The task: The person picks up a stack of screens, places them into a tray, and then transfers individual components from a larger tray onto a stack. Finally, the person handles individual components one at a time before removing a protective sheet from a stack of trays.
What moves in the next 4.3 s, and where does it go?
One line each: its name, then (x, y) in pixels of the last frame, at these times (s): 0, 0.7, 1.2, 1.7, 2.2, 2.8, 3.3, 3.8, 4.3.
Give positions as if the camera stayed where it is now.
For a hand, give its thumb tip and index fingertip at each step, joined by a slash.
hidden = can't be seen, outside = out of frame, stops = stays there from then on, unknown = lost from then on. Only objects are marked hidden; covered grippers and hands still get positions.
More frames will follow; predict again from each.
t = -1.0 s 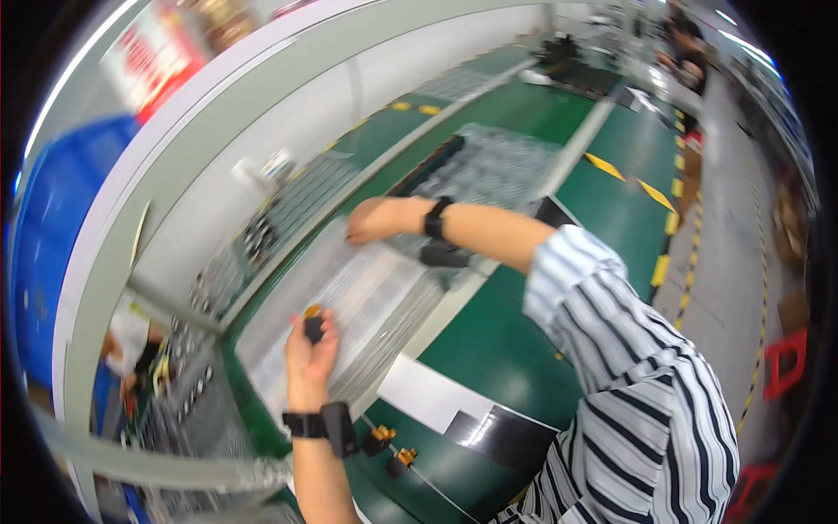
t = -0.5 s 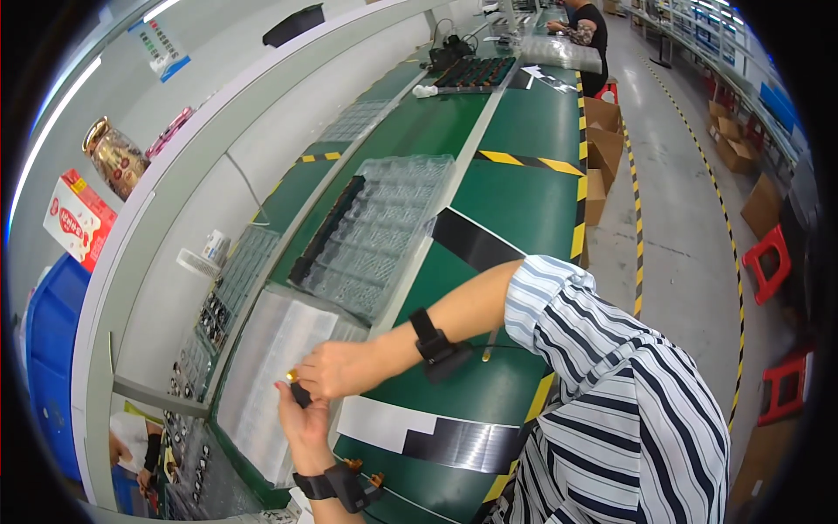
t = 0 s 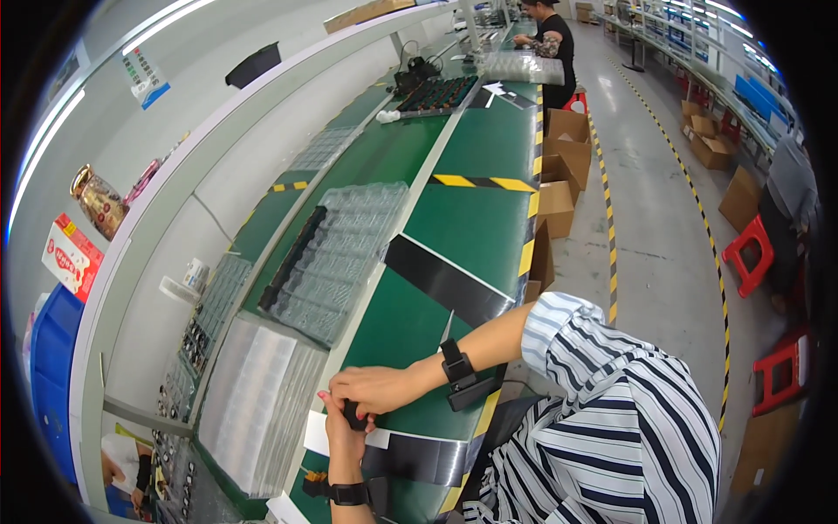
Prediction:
stack of small black screens with orange flex cables: (354, 414) (373, 406) (378, 395) (374, 438) (336, 504) stops
left hand: (322, 390)/(353, 394) (379, 410)/(345, 383) (379, 406)/(343, 379) (385, 446)/(364, 431) (347, 511)/(331, 510) (349, 507)/(332, 503) outside/(283, 517) (257, 444)/(246, 434) (260, 409)/(249, 400)
right hand: (360, 412)/(349, 405) (384, 404)/(368, 397) (390, 397)/(367, 391) (386, 428)/(364, 433) (349, 504)/(330, 502) (349, 499)/(332, 494) (278, 411)/(262, 407) (269, 385)/(266, 380) (253, 372)/(250, 365)

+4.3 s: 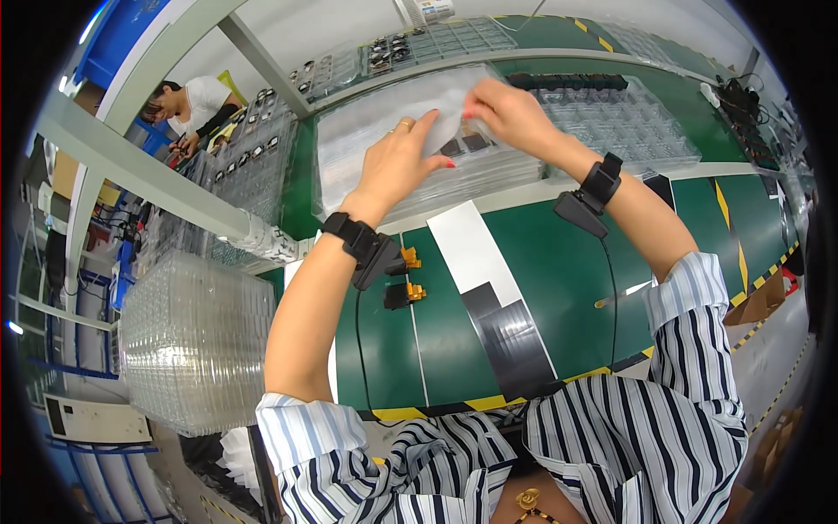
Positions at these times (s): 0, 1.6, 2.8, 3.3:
white foam protective sheet: (399, 124) outside (159, 447) hidden
clear plastic tray: (410, 118) hidden (168, 350) (168, 350)
left hand: (433, 152)/(431, 135) outside (184, 498)/(181, 502) (228, 439)/(220, 436)

